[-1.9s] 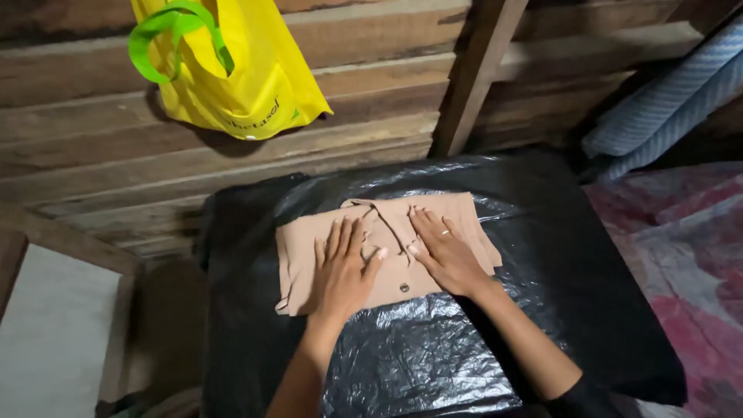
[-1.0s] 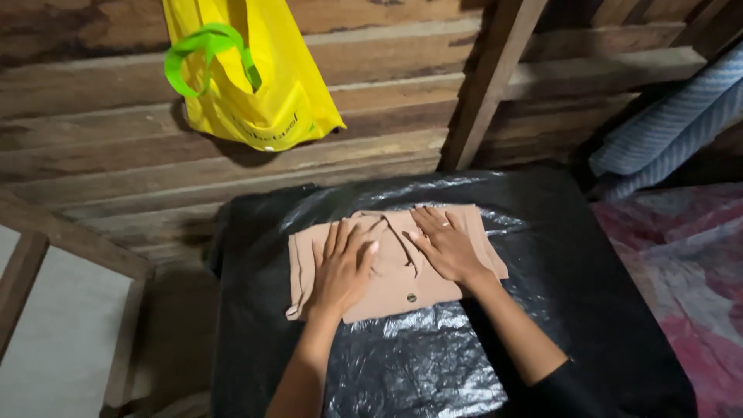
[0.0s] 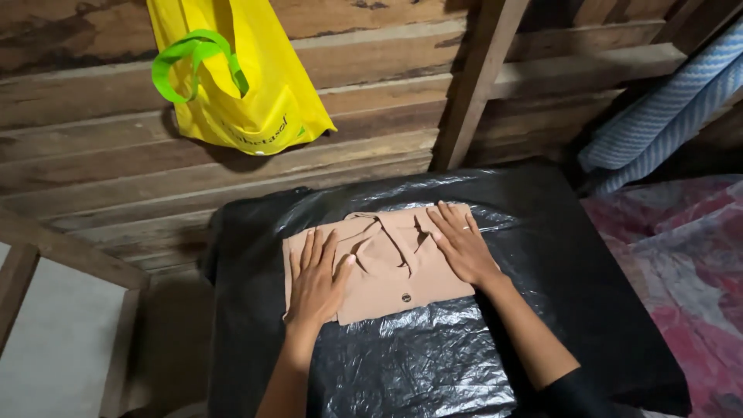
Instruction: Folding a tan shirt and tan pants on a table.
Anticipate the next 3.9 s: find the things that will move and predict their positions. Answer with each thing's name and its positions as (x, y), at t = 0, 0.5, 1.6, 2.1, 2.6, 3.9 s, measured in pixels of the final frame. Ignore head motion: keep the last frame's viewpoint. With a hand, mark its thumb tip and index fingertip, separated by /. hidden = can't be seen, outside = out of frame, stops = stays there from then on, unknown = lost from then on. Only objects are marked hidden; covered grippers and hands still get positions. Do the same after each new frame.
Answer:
left hand: (351, 261)/(333, 231) (350, 276)/(327, 244) (342, 255)/(308, 231) (352, 253)/(324, 227) (369, 247)/(347, 220) (375, 249)/(353, 220)
right hand: (435, 235)/(431, 210) (428, 252)/(428, 224) (431, 257)/(427, 230) (432, 256)/(427, 230) (432, 256)/(427, 229) (439, 228)/(443, 206)

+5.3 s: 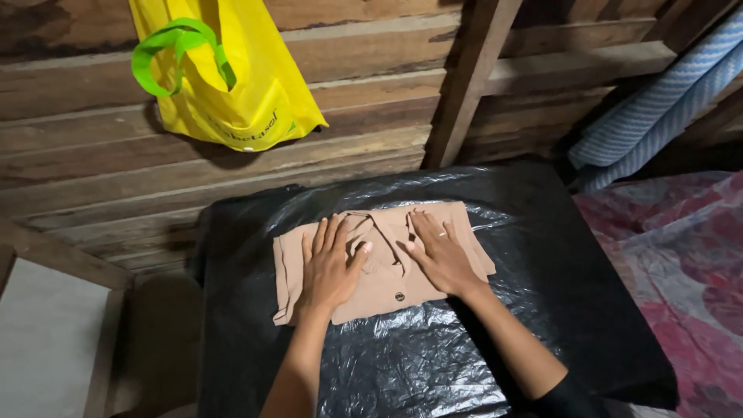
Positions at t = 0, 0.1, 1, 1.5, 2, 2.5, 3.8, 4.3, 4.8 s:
left hand: (367, 248)/(345, 220) (367, 248)/(345, 220) (368, 248)/(346, 220) (369, 249)/(346, 221) (368, 248)/(346, 219) (368, 248)/(346, 221) (396, 279)/(351, 225) (378, 255)/(339, 220) (405, 256)/(364, 218)
right hand: (408, 248)/(414, 214) (410, 242)/(414, 212) (414, 230)/(410, 205) (412, 235)/(411, 207) (399, 241)/(404, 204) (399, 222)/(403, 196) (401, 262)/(413, 210) stops

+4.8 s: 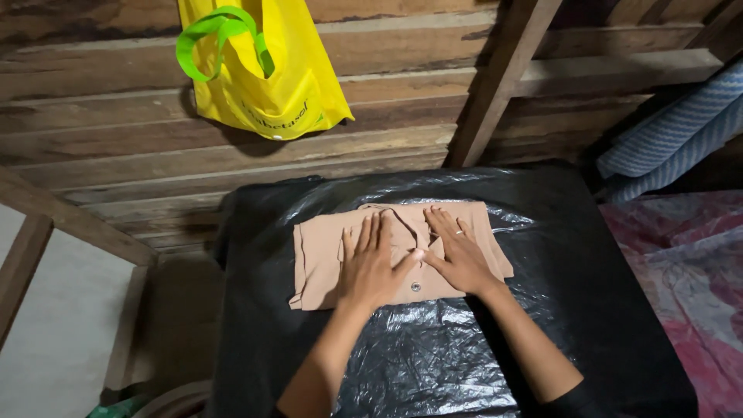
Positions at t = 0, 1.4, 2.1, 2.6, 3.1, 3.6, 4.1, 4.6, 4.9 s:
left hand: (420, 252)/(381, 212) (388, 255)/(366, 221) (367, 247)/(360, 219) (378, 243)/(369, 215) stops
right hand: (418, 254)/(429, 210) (420, 251)/(432, 210) (420, 251)/(433, 210) (421, 249)/(431, 209) (446, 223)/(445, 198) (419, 226)/(421, 198) (450, 208)/(444, 195) (438, 231)/(438, 202) (452, 216)/(453, 195)

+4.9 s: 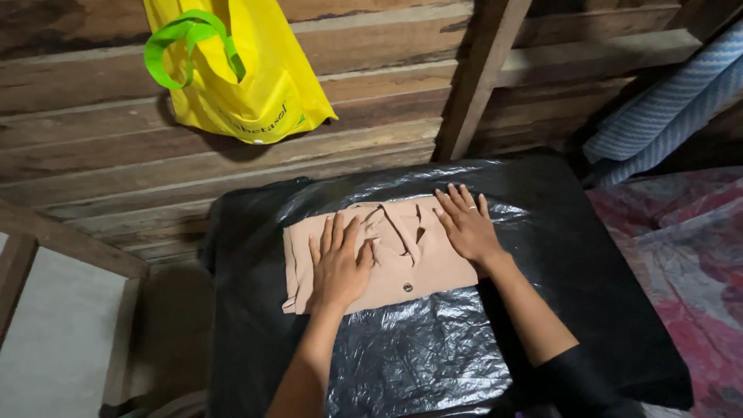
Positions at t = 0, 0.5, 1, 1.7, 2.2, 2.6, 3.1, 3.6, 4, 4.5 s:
left hand: (369, 246)/(356, 216) (368, 244)/(355, 216) (368, 244)/(355, 216) (368, 245)/(354, 218) (365, 243)/(352, 216) (337, 236)/(332, 210) (374, 246)/(363, 218) (365, 245)/(354, 219) (364, 239)/(346, 212) (361, 244)/(345, 217)
right hand: (439, 213)/(439, 191) (423, 221)/(418, 196) (414, 235)/(412, 204) (421, 212)/(422, 190) (401, 241)/(406, 208) stops

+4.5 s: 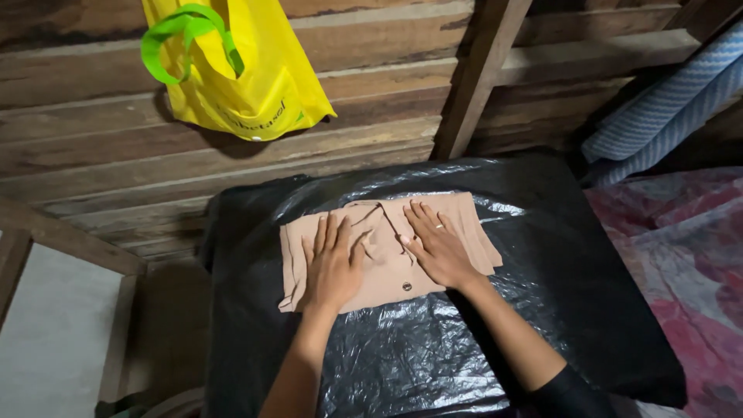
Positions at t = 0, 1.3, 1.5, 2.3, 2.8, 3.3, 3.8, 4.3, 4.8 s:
left hand: (361, 246)/(345, 218) (353, 245)/(336, 220) (379, 255)/(355, 227) (378, 245)/(363, 217) (379, 244)/(361, 218) (360, 224)/(339, 200) (354, 245)/(336, 218) (371, 257)/(352, 229) (397, 267)/(354, 224)
right hand: (403, 241)/(407, 208) (424, 234)/(425, 205) (424, 232)/(426, 203) (425, 233)/(426, 204) (423, 233)/(424, 205) (425, 235)/(425, 206) (427, 231)/(427, 203) (426, 230)/(426, 202) (401, 269)/(416, 209)

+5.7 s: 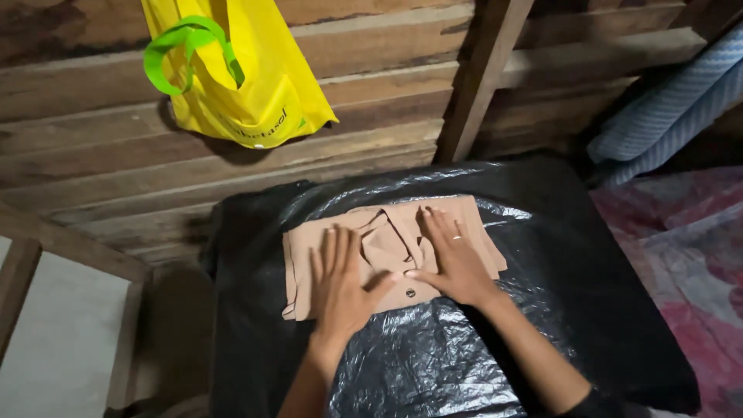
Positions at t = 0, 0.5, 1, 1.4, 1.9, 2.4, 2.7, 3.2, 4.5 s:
left hand: (396, 275)/(351, 229) (356, 260)/(327, 229) (356, 242)/(337, 214) (372, 246)/(357, 218) (367, 228)/(348, 201) (352, 243)/(330, 218) (376, 261)/(350, 231) (351, 253)/(328, 225) (348, 253)/(327, 217)
right hand: (407, 275)/(429, 210) (430, 243)/(439, 207) (420, 228)/(420, 199) (400, 236)/(403, 201) (389, 220)/(392, 188) (411, 217)/(410, 194) (410, 234)/(416, 194) (426, 226)/(422, 203) (430, 229)/(430, 196)

